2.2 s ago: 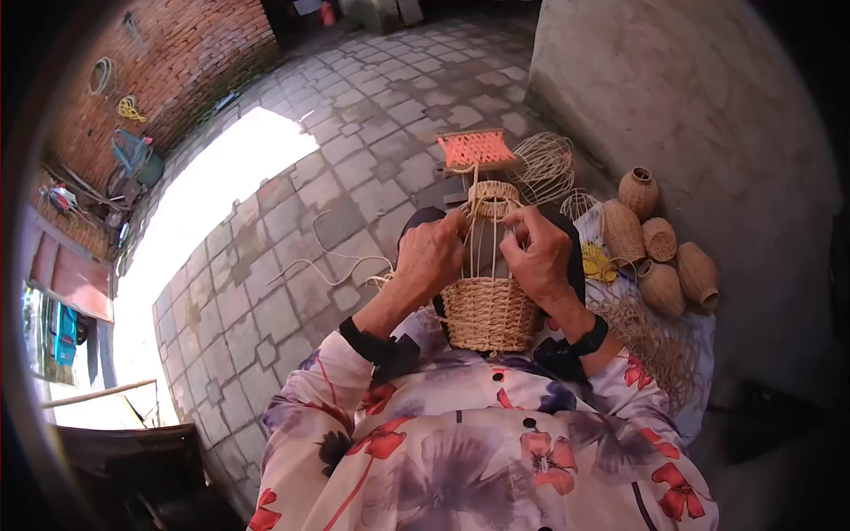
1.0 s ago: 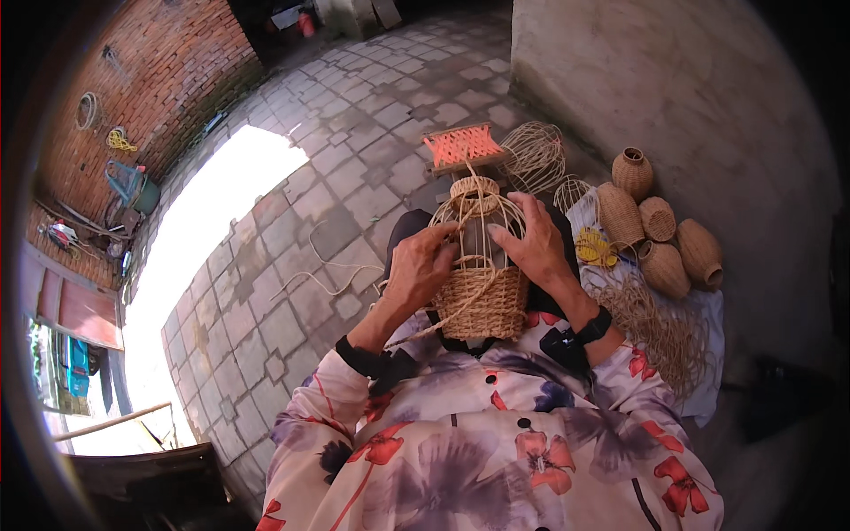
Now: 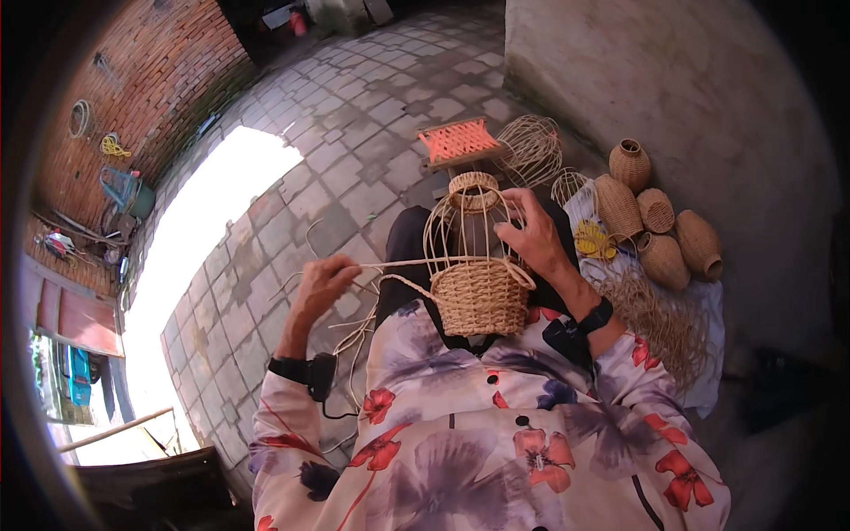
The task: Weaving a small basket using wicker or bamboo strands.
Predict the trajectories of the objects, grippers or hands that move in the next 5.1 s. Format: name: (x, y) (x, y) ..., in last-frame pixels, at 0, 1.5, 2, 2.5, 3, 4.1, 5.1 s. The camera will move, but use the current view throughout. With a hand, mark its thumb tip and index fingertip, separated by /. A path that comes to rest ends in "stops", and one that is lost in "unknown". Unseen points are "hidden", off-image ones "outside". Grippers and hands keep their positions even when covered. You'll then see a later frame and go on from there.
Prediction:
half-woven wicker basket: (477, 265) (476, 254) (500, 200) (487, 248) (481, 256) stops
long wicker weaving strand: (392, 264) (418, 276) (346, 292) (426, 256) (415, 279) (424, 256) (437, 211)
left hand: (354, 271)/(354, 274) (435, 286)/(418, 278) (297, 286)/(296, 292) (425, 258)/(426, 253) (407, 284)/(423, 283) (418, 258)/(430, 232) (453, 235)/(455, 217)
right hand: (501, 226)/(507, 197) (498, 215)/(516, 189) (562, 179)/(566, 171) (531, 208)/(537, 187) (516, 223)/(523, 195) (489, 223)/(487, 191) (507, 229)/(508, 203)

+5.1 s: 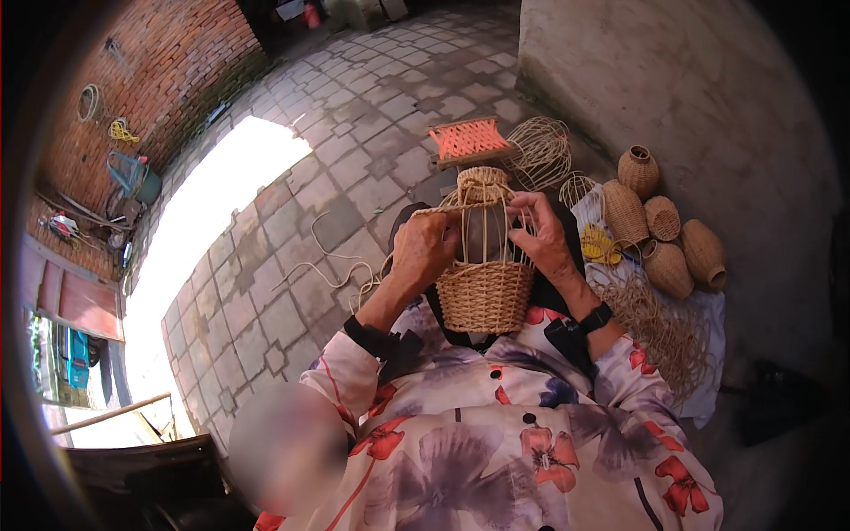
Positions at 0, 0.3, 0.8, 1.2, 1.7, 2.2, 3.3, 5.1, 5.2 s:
long wicker weaving strand: (445, 210) (448, 215) (420, 242) (447, 233) (395, 228) (436, 198) (373, 226) (349, 369) (347, 371)
left hand: (460, 235)/(462, 217) (461, 236)/(461, 233) (389, 252)/(374, 231) (420, 258)/(416, 242) (356, 247)/(352, 243) (445, 210)/(445, 206) (315, 248)/(312, 249) (258, 360)/(260, 367) (267, 336)/(270, 343)
right hand: (514, 231)/(516, 206) (496, 227)/(510, 186) (487, 231)/(496, 188) (548, 171)/(537, 176) (510, 234)/(524, 196) (507, 232)/(519, 199) (513, 232)/(522, 203) (509, 215)/(519, 189) (498, 216)/(507, 190)

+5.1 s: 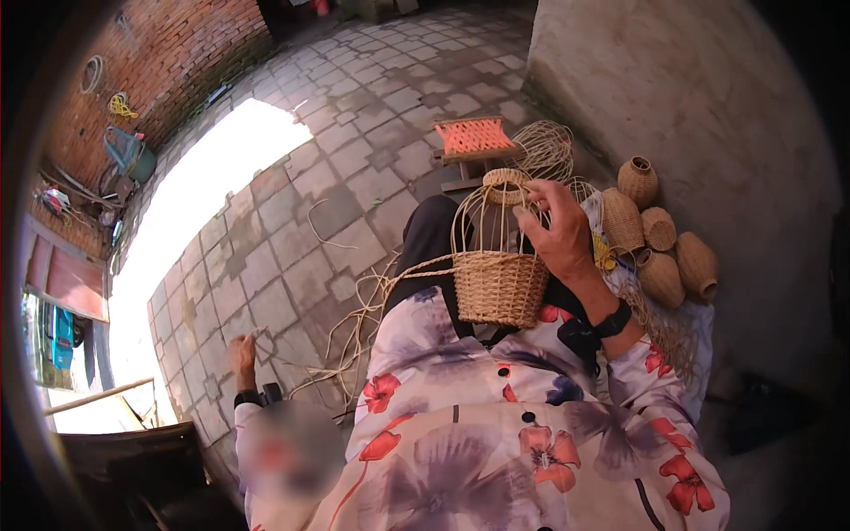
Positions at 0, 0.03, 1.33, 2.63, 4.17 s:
long wicker weaving strand: (339, 361) (338, 363) (446, 192) (443, 195) (433, 261)
left hand: (245, 348)/(247, 355) (256, 323)/(259, 330) (473, 227)/(472, 221) (455, 227)/(463, 218) (459, 267)/(440, 256)
right hand: (523, 213)/(535, 188) (512, 212)/(523, 187) (528, 221)/(526, 216) (539, 221)/(547, 207) (521, 231)/(529, 205)

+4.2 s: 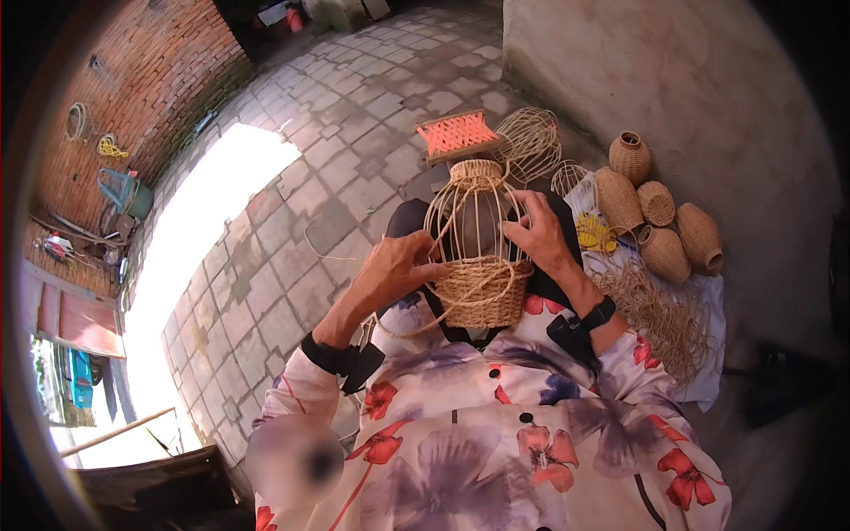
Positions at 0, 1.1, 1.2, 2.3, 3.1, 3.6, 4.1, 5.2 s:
half-woven wicker basket: (478, 252) (476, 254) (478, 254) (474, 258) (478, 220) (487, 204) (477, 208) (476, 256)
long wicker weaving strand: (425, 265) (376, 285) (376, 285) (368, 280) (412, 265) (442, 303) (361, 268) (394, 241)
left hand: (444, 271)/(426, 262) (287, 271)/(279, 255) (329, 262)/(323, 248) (347, 282)/(345, 283) (431, 294)/(434, 265) (440, 306)/(437, 287) (331, 277)/(327, 278) (434, 252)/(436, 251)
right hand: (505, 226)/(512, 198) (492, 232)/(498, 205) (495, 232)/(501, 206) (497, 229)/(508, 205) (511, 194)/(524, 188) (537, 188)/(540, 182) (527, 199)/(519, 191) (488, 187)/(480, 185)

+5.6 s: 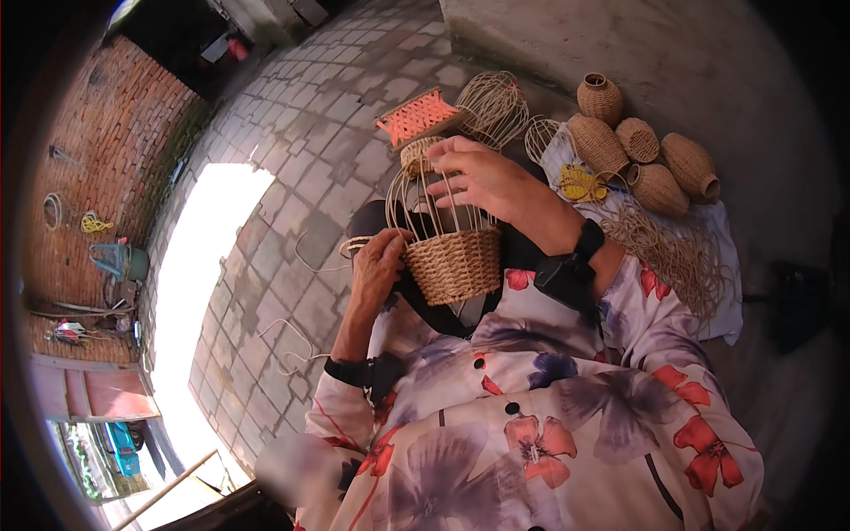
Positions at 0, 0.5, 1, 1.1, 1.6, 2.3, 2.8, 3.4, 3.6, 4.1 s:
half-woven wicker basket: (445, 232) (454, 219) (493, 197) (503, 197) (547, 186) (557, 147) (422, 119) (436, 152) (439, 175) (436, 219)
long wicker weaving strand: (359, 244) (367, 238) (340, 255) stops
left hand: (398, 239)/(408, 237) (370, 245)/(368, 233) (441, 302)/(435, 272) (446, 307)/(443, 274) (477, 327)/(486, 293) (485, 264)/(453, 190) (387, 166)/(349, 134) (351, 200)/(348, 181) (389, 241)/(376, 217) (391, 279)/(393, 273)
right hand: (434, 161)/(428, 157) (471, 158)/(483, 133) (553, 138)/(534, 134) (562, 139)/(537, 138) (577, 159)/(549, 152) (567, 170)/(540, 159) (486, 127)/(473, 141) (497, 148)/(497, 133) (492, 138)/(491, 125) (458, 151)/(451, 132)

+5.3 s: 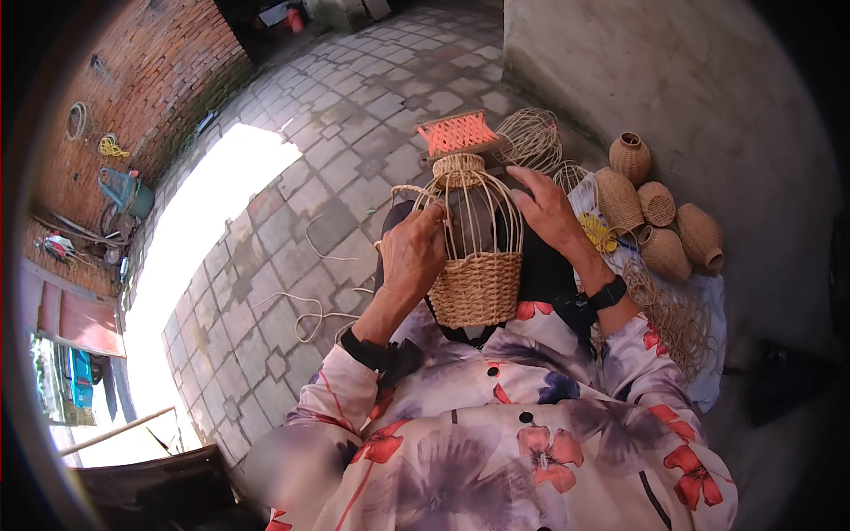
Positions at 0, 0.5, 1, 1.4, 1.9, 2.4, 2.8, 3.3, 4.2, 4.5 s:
long wicker weaving strand: (422, 194) (418, 222) (403, 248) (424, 202) (404, 241) (390, 237) (387, 228) (403, 258) (345, 260) (368, 271)
left hand: (436, 229)/(440, 218) (403, 241)/(408, 219) (376, 234)/(388, 230) (441, 219)/(443, 212) (403, 254)/(394, 235) (376, 244)/(374, 227) (350, 251)/(348, 251) (383, 248)/(385, 234) (285, 298)/(285, 296) (342, 258)/(342, 245)
right hand: (509, 193)/(509, 172) (470, 207)/(480, 168) (502, 218)/(503, 190) (511, 220)/(511, 193) (510, 218)/(508, 195) (494, 206)/(501, 173) (488, 215)/(496, 175) (496, 221)/(503, 184) stops

